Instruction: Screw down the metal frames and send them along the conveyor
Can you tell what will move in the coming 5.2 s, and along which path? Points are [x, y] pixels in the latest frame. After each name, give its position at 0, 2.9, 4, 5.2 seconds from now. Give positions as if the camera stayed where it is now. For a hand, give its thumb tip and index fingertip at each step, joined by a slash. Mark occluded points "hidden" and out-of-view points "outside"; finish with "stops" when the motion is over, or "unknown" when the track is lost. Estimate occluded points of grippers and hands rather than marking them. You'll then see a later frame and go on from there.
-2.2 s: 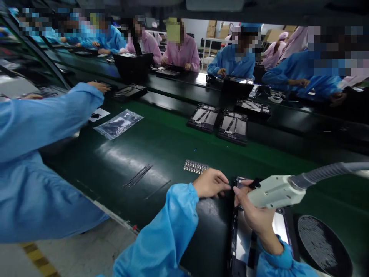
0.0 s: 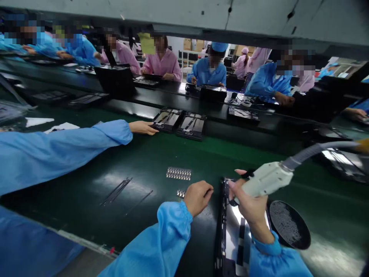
white electric screwdriver: [266, 180] hidden [362, 218] [357, 230]
black tablet frame with silver panels: [191, 125] hidden [236, 219] [244, 224]

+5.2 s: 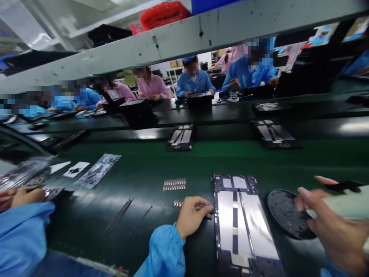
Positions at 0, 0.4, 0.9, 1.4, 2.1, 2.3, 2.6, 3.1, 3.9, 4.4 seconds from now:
white electric screwdriver: [346, 206] [285, 188] [233, 173] [227, 178] outside [345, 191] [323, 186] [347, 194] [237, 169] [235, 174]
narrow strip of metal clips: [179, 204] [179, 204] [179, 204] [182, 204] [187, 205] stops
left hand: [214, 206]/[212, 209] [217, 199]/[218, 201] [218, 200]/[215, 194] [208, 193]/[208, 189] [180, 207]/[176, 205] [182, 205]/[175, 209] unknown

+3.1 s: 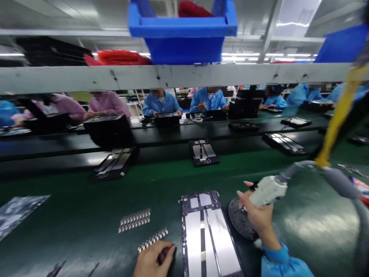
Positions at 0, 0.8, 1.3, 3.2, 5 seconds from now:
white electric screwdriver: [267, 192] [197, 188] [196, 192] hidden [265, 179]
black tablet frame with silver panels: [204, 152] [204, 152] [204, 152] [137, 163] [207, 241]
left hand: [175, 242]/[177, 247] [188, 239]/[194, 235] [179, 232]/[185, 229] [127, 180]/[134, 169] [233, 269]/[239, 264]
right hand: [238, 189]/[244, 183] [174, 201]/[182, 190] [173, 204]/[182, 198] unknown

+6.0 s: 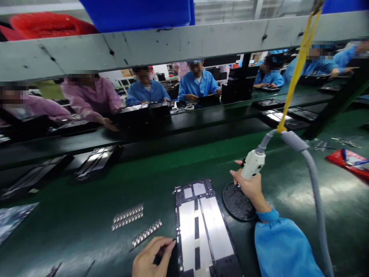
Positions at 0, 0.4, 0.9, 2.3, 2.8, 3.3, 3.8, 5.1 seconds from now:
white electric screwdriver: [253, 165] [247, 187] [189, 183] [247, 171] [247, 162] [245, 164] [254, 164] [193, 181]
left hand: [174, 242]/[174, 245] [178, 223]/[177, 226] [184, 215]/[182, 210] [140, 247]/[136, 248] unknown
right hand: [235, 170]/[239, 164] [218, 190]/[226, 173] [163, 202]/[170, 185] [218, 179]/[226, 174] [227, 169]/[231, 166] [226, 169]/[230, 165] [230, 168]/[235, 161] [171, 200]/[179, 185]

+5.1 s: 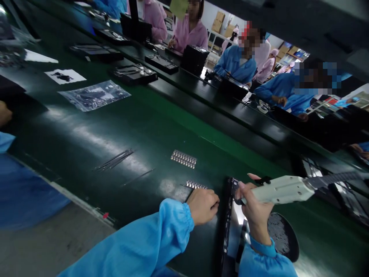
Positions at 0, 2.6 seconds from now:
white electric screwdriver: [283, 190] [277, 216]
black tablet frame with silver panels: [242, 231] [237, 136]
left hand: [216, 205]/[217, 205] [224, 146]/[226, 145]
right hand: [239, 182]/[249, 176] [261, 212]/[255, 202]

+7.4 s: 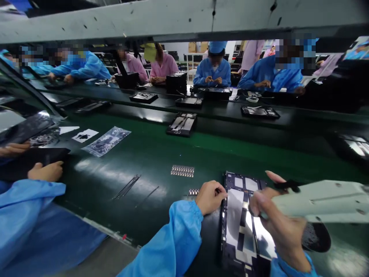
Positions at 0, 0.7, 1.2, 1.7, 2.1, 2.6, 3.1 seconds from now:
white electric screwdriver: [320, 202] [252, 173] [251, 177] outside [360, 216] [345, 212] [343, 201]
narrow strip of metal clips: [194, 192] [194, 192] [194, 192] [203, 193] [202, 195] [209, 195] [199, 194]
left hand: [226, 196]/[227, 197] [227, 197]/[223, 189] [193, 185]/[192, 184] [198, 196]/[193, 192] [199, 195]/[191, 197] [215, 199]/[207, 198] [223, 200]/[227, 204]
right hand: [257, 191]/[267, 173] [221, 176]/[228, 164] [219, 178]/[226, 175] [308, 202]/[322, 201] [306, 199]/[315, 198] [299, 197]/[306, 193] [271, 187]/[280, 175]

